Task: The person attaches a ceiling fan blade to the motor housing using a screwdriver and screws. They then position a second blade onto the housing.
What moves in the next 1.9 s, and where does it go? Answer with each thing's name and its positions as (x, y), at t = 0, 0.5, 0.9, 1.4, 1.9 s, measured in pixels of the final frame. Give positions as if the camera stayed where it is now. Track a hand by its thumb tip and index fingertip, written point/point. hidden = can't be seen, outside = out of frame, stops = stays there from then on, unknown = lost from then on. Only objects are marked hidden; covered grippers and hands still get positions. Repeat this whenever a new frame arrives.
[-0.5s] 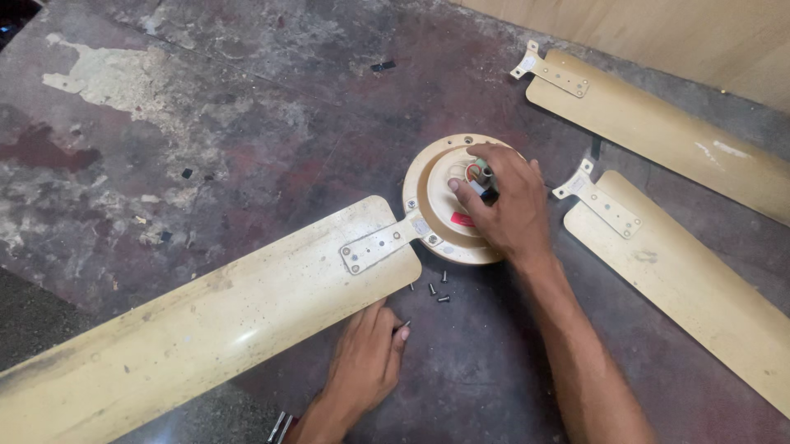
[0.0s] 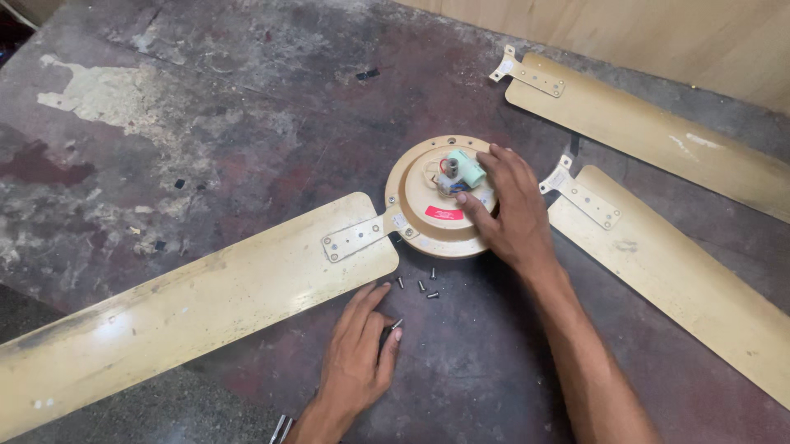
small metal screw: (397, 324) (435, 305) (437, 234) (384, 323) (395, 306)
left hand: (397, 332)/(389, 324) (430, 314)/(430, 300) (431, 245)/(428, 228) (383, 325)/(373, 325) (392, 313)/(384, 306)
right hand: (459, 199)/(482, 155) (577, 240)/(623, 193) (578, 252)/(627, 203) (578, 250)/(630, 207) (576, 254)/(630, 210)

